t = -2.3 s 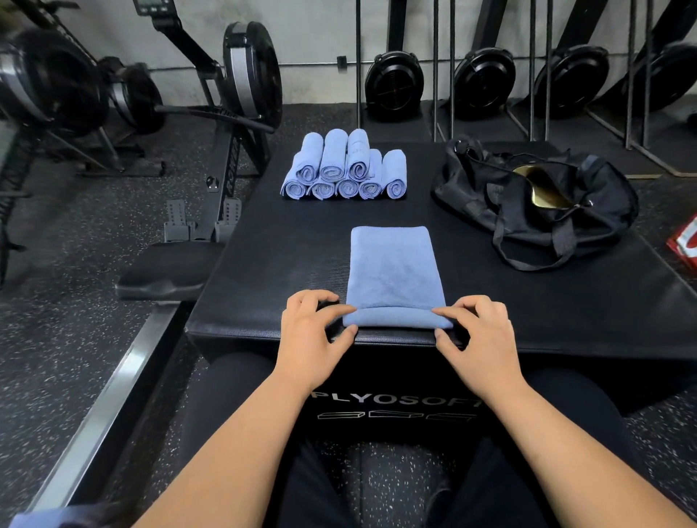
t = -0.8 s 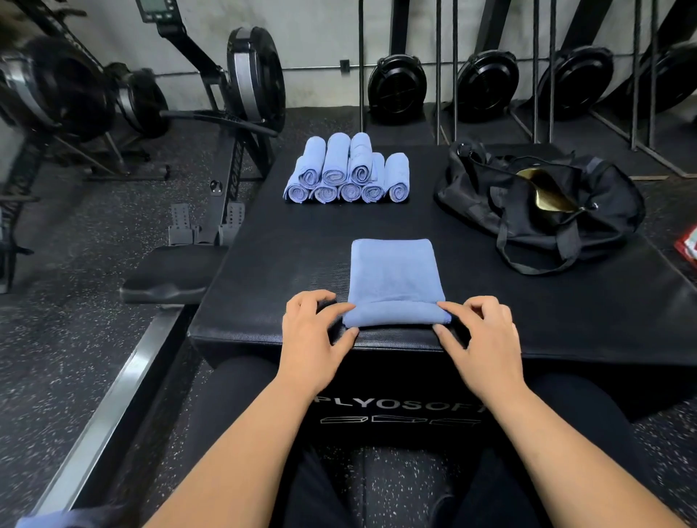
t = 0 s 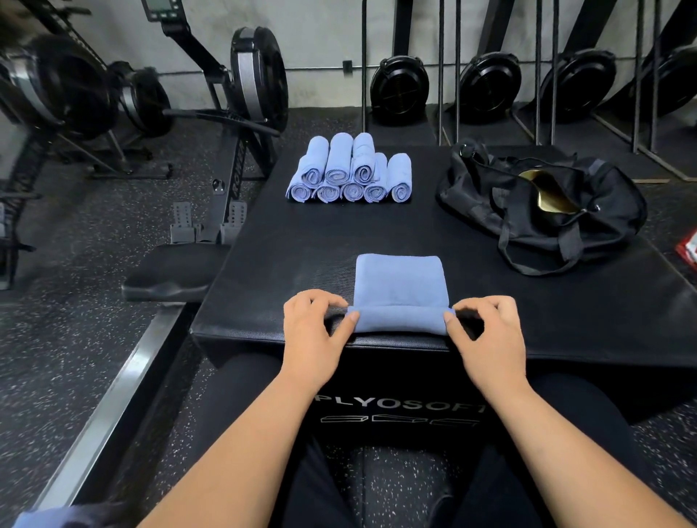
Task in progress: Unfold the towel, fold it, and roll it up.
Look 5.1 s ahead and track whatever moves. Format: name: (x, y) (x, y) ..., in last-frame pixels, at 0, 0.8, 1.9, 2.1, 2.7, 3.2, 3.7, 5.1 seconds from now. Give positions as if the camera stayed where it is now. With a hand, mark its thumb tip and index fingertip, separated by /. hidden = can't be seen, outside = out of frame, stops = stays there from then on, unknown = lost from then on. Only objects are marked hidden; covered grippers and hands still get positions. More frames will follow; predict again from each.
blue towel: (401, 296) (401, 293) (403, 302) (404, 301) (401, 320) (401, 313) (398, 303) (389, 251)
left hand: (353, 314)/(347, 309) (355, 317)/(351, 302) (361, 328)/(357, 296) (356, 320)/(355, 296) (357, 316)/(353, 325) (355, 300)/(359, 297) (351, 294)/(329, 283) (397, 252)/(371, 238)
right hand: (448, 316)/(453, 315) (445, 322)/(448, 304) (441, 328)/(449, 300) (444, 322)/(449, 300) (447, 317)/(453, 332) (450, 306)/(435, 301) (433, 308)/(435, 313) (404, 274)/(401, 235)

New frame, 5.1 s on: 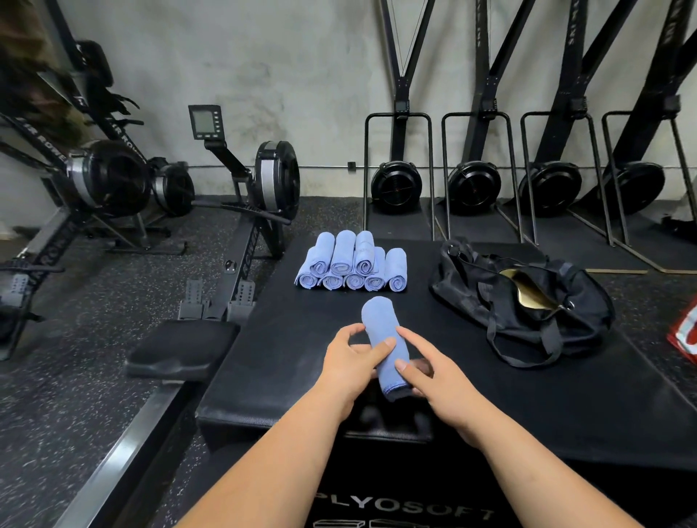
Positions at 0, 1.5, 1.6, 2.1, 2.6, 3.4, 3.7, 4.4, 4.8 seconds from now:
blue towel: (386, 342) (390, 244) (387, 246) (385, 250) stops
left hand: (393, 343)/(370, 328) (366, 324)/(352, 304) (367, 324)/(353, 305) (365, 324)/(351, 307) (364, 325)/(348, 305) (276, 365)/(254, 340) (198, 413)/(173, 389) outside outside
right hand: (399, 364)/(396, 328) (390, 248)/(398, 238) (390, 249)/(397, 241) (386, 255)/(395, 251) (382, 273)/(394, 259) (277, 350)/(282, 325) (200, 391)/(205, 361) outside outside

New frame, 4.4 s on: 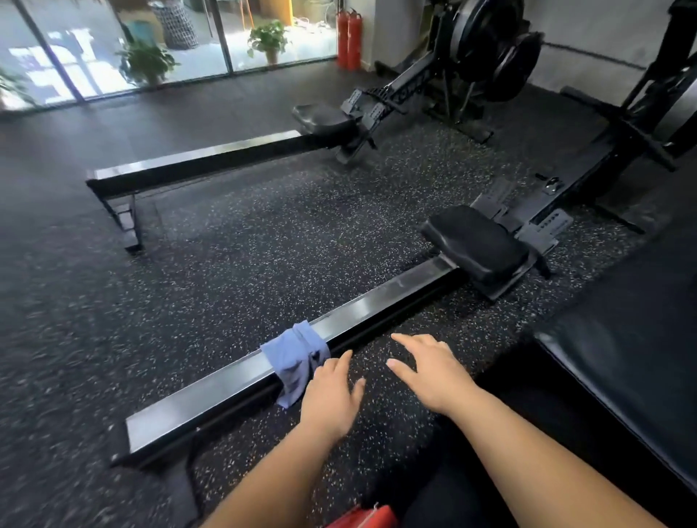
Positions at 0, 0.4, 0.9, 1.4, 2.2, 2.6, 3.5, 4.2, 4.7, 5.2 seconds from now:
blue towel: (295, 357) (295, 357) (295, 357) (306, 338) (426, 338) (560, 303) outside outside outside outside
left hand: (362, 376)/(347, 348) (319, 386)/(304, 364) (316, 378)/(304, 355) (304, 361)/(308, 351) (425, 301)/(434, 294) (557, 238)/(578, 230) outside outside outside outside
right hand: (391, 359)/(394, 332) (358, 371)/(359, 347) (340, 360)/(342, 339) (348, 358)/(352, 338) (445, 321)/(443, 307) (674, 267)/(655, 257) outside outside outside outside

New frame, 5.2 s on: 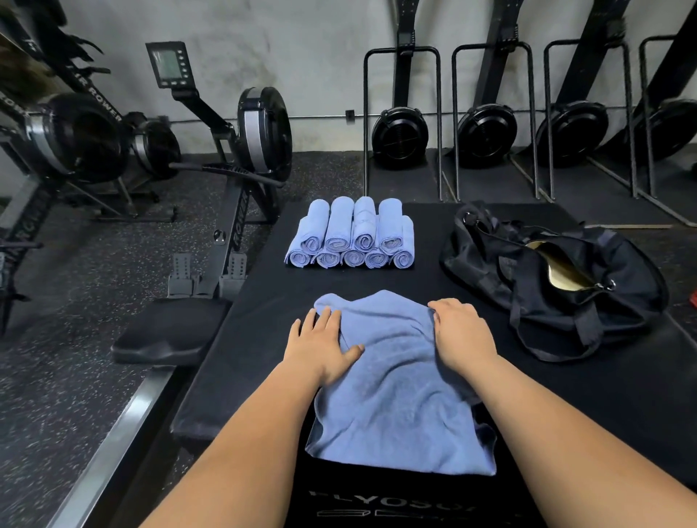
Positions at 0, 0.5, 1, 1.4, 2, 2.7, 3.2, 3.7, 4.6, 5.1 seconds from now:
blue towel: (396, 383) (392, 375) (391, 379) (390, 376) (392, 375) (394, 363) (395, 369) (396, 346) (393, 347) (389, 352)
left hand: (361, 343)/(336, 310) (352, 334)/(333, 300) (349, 331)/(334, 308) (349, 331)/(337, 306) (348, 327)/(343, 310) (350, 349)/(347, 329) (351, 439)/(346, 407) (325, 344)/(330, 318) (341, 378)/(347, 380) (349, 398)/(343, 385)
right hand: (442, 318)/(432, 304) (450, 300)/(448, 296) (434, 317)/(440, 303) (442, 291)/(424, 275) (411, 324)/(416, 308) (415, 344)/(414, 324) (427, 463)/(416, 406) (458, 352)/(459, 325) (434, 401)/(432, 391) (411, 420)/(423, 399)

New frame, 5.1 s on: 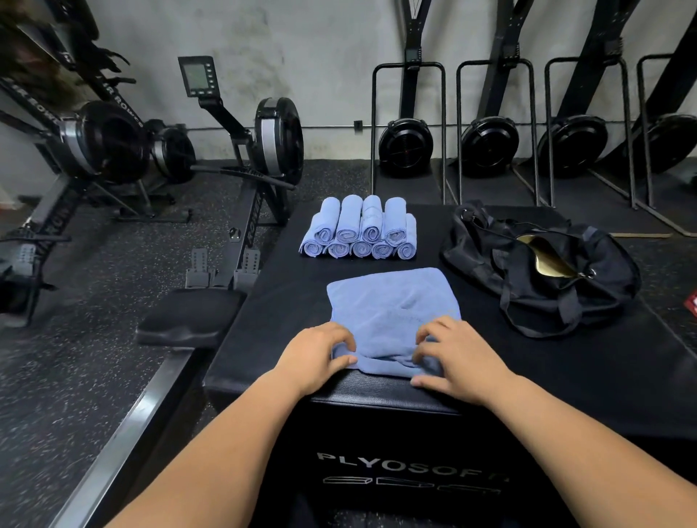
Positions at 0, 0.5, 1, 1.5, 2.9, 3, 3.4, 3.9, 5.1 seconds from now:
left hand: (357, 359)/(352, 349) (346, 332)/(347, 330) (348, 339)/(347, 327) (335, 330)/(328, 331) (311, 314)/(314, 315) (316, 306)/(317, 308) (324, 283)/(326, 285) (327, 276)/(329, 280) (331, 279)/(328, 279)
right hand: (410, 377)/(421, 362) (433, 341)/(430, 337) (430, 329)/(429, 332) (429, 337)/(431, 336) (470, 311)/(471, 310) (473, 303)/(474, 302) (466, 275)/(465, 278) (441, 265)/(438, 265) (436, 269)/(434, 263)

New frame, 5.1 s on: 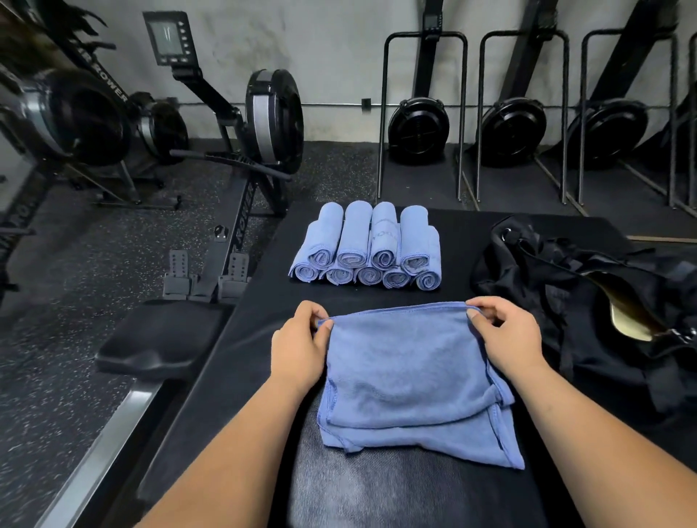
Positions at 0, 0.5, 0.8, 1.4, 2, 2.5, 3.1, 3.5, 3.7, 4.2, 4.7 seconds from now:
blue towel: (412, 379) (418, 378) (431, 376) (454, 471) (545, 467) (530, 494) outside outside outside (438, 501) (424, 442)
left hand: (327, 324)/(324, 325) (322, 314)/(315, 311) (301, 300)/(290, 301) (247, 238)/(249, 217) (285, 242)/(283, 234) (243, 219)/(250, 214) (243, 275)/(218, 231) (273, 331)/(261, 290) (296, 363)/(297, 364) (304, 337)/(320, 346) (392, 407)/(367, 358)
right hand: (470, 313)/(468, 306) (513, 298)/(517, 293) (569, 272)/(575, 270) outside outside outside outside outside (611, 386)/(618, 395) (555, 345)/(548, 344) (442, 396)/(463, 357)

